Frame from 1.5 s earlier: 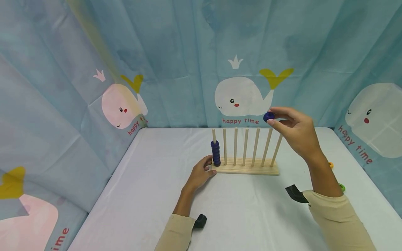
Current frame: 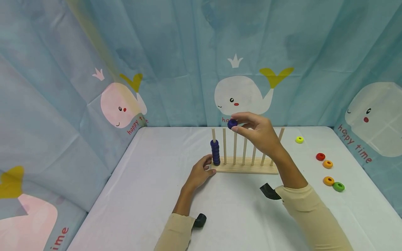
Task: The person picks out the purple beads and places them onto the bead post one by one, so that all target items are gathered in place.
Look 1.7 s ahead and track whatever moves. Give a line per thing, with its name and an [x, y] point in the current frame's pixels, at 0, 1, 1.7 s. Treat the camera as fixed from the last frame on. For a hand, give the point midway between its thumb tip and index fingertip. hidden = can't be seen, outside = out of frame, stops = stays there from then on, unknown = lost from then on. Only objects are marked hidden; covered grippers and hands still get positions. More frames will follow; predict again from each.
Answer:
purple bead: [232, 124] [220, 125] [214, 126]
right hand: [229, 124] [217, 125] [210, 126]

